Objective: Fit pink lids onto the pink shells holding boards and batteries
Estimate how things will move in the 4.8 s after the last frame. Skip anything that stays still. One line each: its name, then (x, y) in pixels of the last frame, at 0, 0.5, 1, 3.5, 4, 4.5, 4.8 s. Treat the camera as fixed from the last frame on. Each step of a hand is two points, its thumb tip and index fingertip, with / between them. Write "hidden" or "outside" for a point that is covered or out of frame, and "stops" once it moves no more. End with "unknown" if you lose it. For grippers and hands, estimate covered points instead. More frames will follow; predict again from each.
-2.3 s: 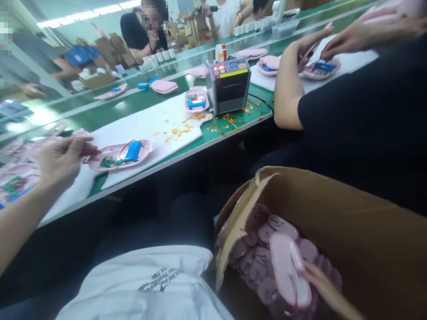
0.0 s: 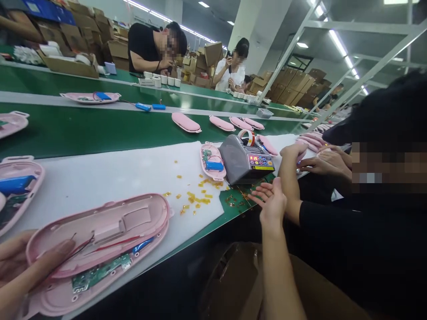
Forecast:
pink lid with wires: hidden hidden (164, 213) (176, 130) stops
pink shell with board and battery: (10, 124) (10, 124) (10, 124) hidden hidden (144, 224) (119, 269)

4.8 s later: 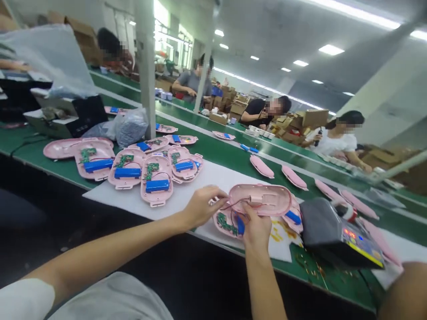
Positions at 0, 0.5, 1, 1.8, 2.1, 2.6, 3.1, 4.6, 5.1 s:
pink lid with wires: (260, 200) (250, 203) (237, 206) (238, 212) (239, 212) (242, 215) (241, 217) hidden (259, 162)
left hand: (227, 198)/(228, 199) (224, 195)/(221, 193) (237, 203)/(233, 195) (226, 208)/(231, 204) (226, 209)/(232, 205) (229, 209)/(234, 206) (231, 207)/(233, 203) unknown
right hand: (243, 202)/(252, 199) (240, 206)/(251, 204) (355, 249)/(349, 257) (231, 199)/(233, 204) (232, 197)/(236, 203) (232, 201)/(242, 202) (236, 200)/(237, 201) unknown

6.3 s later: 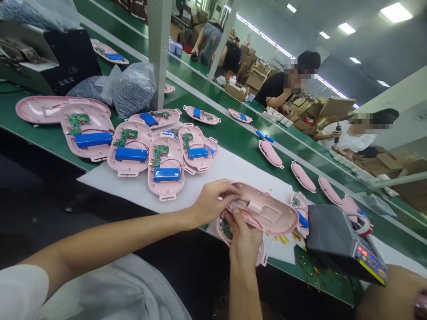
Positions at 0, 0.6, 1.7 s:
pink lid with wires: (263, 209) (251, 205) (246, 204)
left hand: (240, 195)/(241, 196) (250, 200)/(243, 192) (245, 199)/(246, 195)
right hand: (236, 206)/(242, 201) (376, 283)/(355, 279) (244, 195)/(241, 200)

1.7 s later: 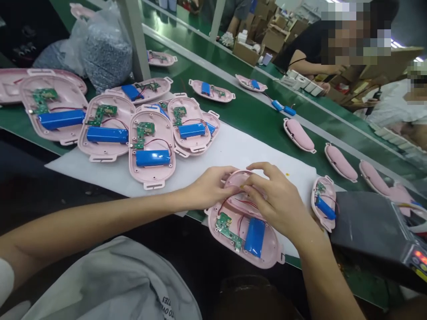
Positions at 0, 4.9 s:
pink lid with wires: (250, 194) (312, 138)
pink shell with board and battery: (212, 92) (230, 198)
left hand: (248, 187)/(250, 182) (250, 201)/(238, 192)

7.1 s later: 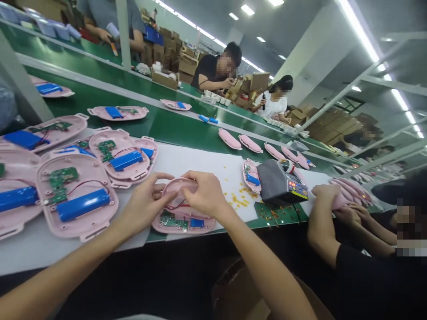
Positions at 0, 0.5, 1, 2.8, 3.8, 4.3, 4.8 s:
pink lid with wires: (183, 198) hidden hidden (172, 206) (235, 140) stops
pink shell with board and battery: (185, 223) (185, 223) (185, 223) (166, 220) (233, 146) stops
right hand: (183, 188)/(178, 184) (300, 201)/(287, 205) (292, 206)/(292, 208) (177, 240)/(181, 195) outside unknown

